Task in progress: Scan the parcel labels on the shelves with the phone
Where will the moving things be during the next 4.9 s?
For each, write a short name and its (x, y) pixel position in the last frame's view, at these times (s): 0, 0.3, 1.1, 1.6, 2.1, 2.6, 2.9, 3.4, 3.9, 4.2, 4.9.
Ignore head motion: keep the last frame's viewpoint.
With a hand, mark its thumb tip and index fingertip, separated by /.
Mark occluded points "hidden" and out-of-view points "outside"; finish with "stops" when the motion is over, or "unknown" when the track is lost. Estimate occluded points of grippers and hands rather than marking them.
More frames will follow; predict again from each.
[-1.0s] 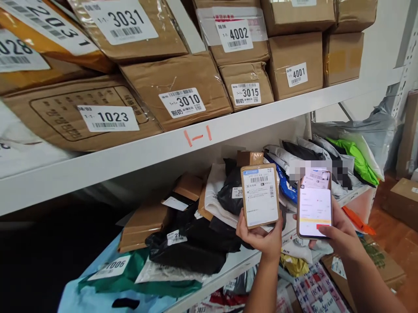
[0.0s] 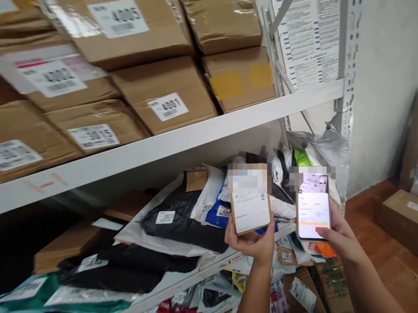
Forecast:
smartphone: (313, 206) (322, 206) (325, 208) (325, 209) (327, 210) (328, 210) (327, 208) (325, 204) (321, 207) (320, 207) (316, 206)
flat cardboard box with large white label: (250, 200) (262, 199) (270, 198) (270, 197) (270, 198) (269, 199) (261, 200) (261, 200) (261, 199) (259, 199) (255, 198)
left hand: (269, 212)/(234, 224) (281, 213)/(246, 224) (286, 215)/(253, 226) (286, 215)/(252, 226) (287, 215)/(253, 226) (288, 215)/(253, 228) (284, 216)/(246, 231) (287, 215)/(247, 231) (280, 214)/(246, 228) (276, 212)/(243, 226) (274, 212)/(238, 227)
right hand: (316, 230)/(319, 190) (326, 227)/(323, 188) (329, 228)/(325, 193) (330, 226)/(327, 194) (332, 230)/(328, 193) (333, 230)/(328, 193) (332, 231)/(328, 191) (330, 228)/(325, 187) (325, 224)/(324, 192) (322, 222)/(321, 191) (319, 221)/(317, 191)

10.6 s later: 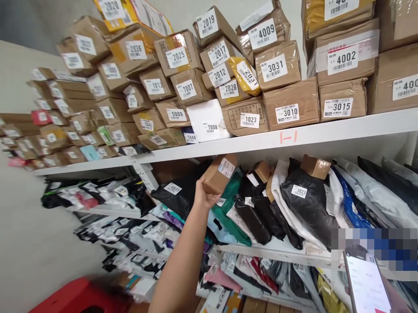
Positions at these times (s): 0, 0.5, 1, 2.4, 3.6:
smartphone: hidden hidden (344, 279) (297, 222) (297, 221)
long flat cardboard box: (220, 174) (271, 177) (276, 172) (280, 175) (280, 175)
left hand: (205, 178)/(213, 177) (245, 181)/(262, 183) (253, 172)/(251, 165) (258, 171)/(260, 166) (260, 170)/(260, 166)

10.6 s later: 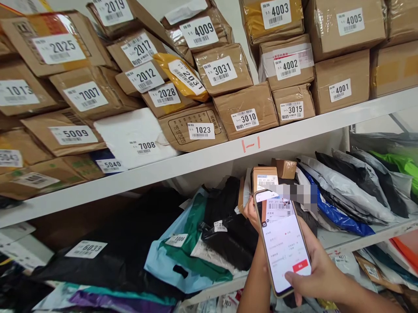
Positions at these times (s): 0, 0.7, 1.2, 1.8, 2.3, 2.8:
smartphone: (283, 243) (284, 244) (297, 235) (411, 208) outside outside
cardboard box with label on its square end: hidden hidden hidden (337, 178) (406, 156) outside
right hand: (279, 284)/(276, 220) (279, 288)/(275, 228) (308, 275)/(298, 209) outside/(402, 190) outside outside

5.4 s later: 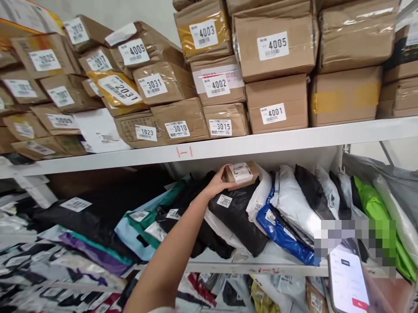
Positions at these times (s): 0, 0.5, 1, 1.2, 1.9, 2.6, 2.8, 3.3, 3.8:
smartphone: hidden (246, 249) (226, 236) (225, 236) (225, 237) (228, 244) (228, 245) (218, 249) (219, 248)
small taped cardboard box: (241, 174) (239, 188) stops
left hand: (237, 183)/(233, 166) (226, 204)/(230, 177) (229, 203)/(230, 177) (229, 205)/(230, 177) (230, 205)/(230, 177) (230, 206)/(231, 178) (230, 205)/(231, 178) stops

